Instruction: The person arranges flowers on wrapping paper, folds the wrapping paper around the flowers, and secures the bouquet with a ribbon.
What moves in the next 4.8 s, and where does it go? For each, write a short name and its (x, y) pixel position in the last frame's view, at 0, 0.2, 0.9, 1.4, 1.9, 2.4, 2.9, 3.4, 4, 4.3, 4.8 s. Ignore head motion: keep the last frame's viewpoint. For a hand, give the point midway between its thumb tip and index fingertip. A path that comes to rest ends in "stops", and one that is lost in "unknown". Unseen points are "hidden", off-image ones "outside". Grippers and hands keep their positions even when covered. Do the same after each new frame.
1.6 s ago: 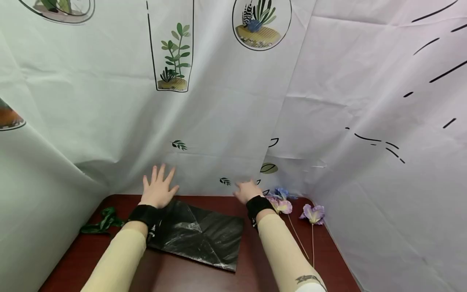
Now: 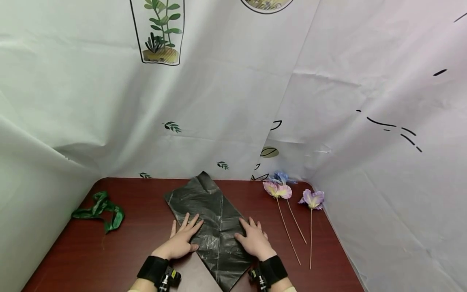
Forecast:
black wrapping paper sheet: (213, 228) (212, 228) (211, 229) (212, 229) (212, 232) (213, 231) (210, 229) (205, 230) (205, 227) (204, 227) (206, 224)
left hand: (201, 237) (198, 236) (193, 238) (199, 231) (231, 213) (220, 222) (208, 225) (184, 225) (185, 229) (190, 227) (197, 237)
right hand: (237, 228) (237, 229) (241, 230) (238, 229) (234, 227) (252, 218) (235, 233) (240, 232) (251, 224) (252, 222) (245, 220)

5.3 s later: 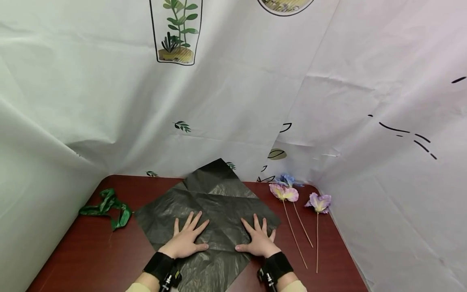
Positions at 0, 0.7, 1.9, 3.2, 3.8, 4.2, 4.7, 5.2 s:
pink artificial flower: (284, 195) (284, 195) (284, 195) (283, 194) (277, 184) (253, 171) (232, 173) (225, 173)
left hand: (209, 236) (206, 230) (200, 231) (200, 231) unknown
right hand: (238, 234) (244, 228) (245, 227) (295, 235) (285, 223) (252, 212) (226, 211) (219, 207)

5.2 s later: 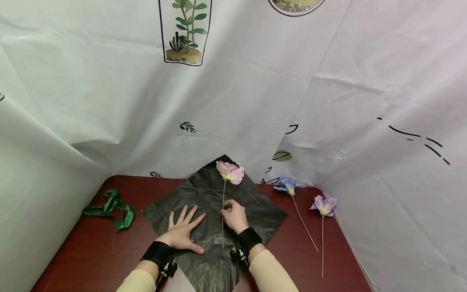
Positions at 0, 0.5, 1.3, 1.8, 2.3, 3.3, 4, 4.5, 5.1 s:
pink artificial flower: (229, 174) (224, 180) (224, 182) (224, 183) (225, 193) (227, 187) stops

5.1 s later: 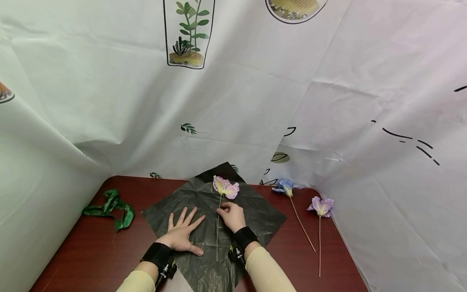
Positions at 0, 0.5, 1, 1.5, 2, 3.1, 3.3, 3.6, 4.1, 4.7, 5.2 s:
right hand: (220, 209) (265, 209) (306, 219) (308, 219) (304, 220) stops

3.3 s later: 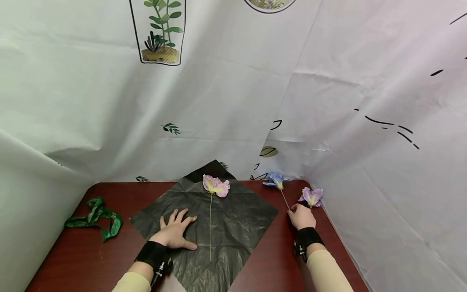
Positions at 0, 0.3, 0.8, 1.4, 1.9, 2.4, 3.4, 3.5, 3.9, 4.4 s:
blue artificial flower: (277, 181) (276, 181) (276, 182) (276, 182) (282, 180) (275, 169) (225, 174) (224, 176) (224, 182) (221, 184)
right hand: (293, 213) (293, 213) (294, 215) (294, 217) (293, 215) (273, 208) (220, 216) (219, 217) (218, 220) (216, 222)

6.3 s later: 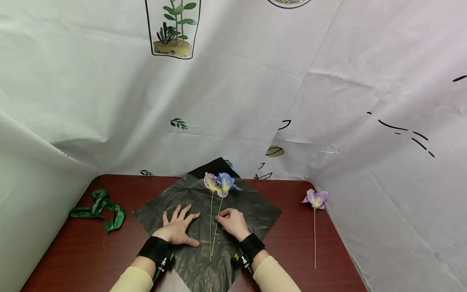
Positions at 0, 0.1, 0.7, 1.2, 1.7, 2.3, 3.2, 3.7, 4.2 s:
right hand: (217, 220) (217, 220) (224, 219) (268, 215) (319, 227) (317, 237) (316, 240) (316, 241) (321, 237)

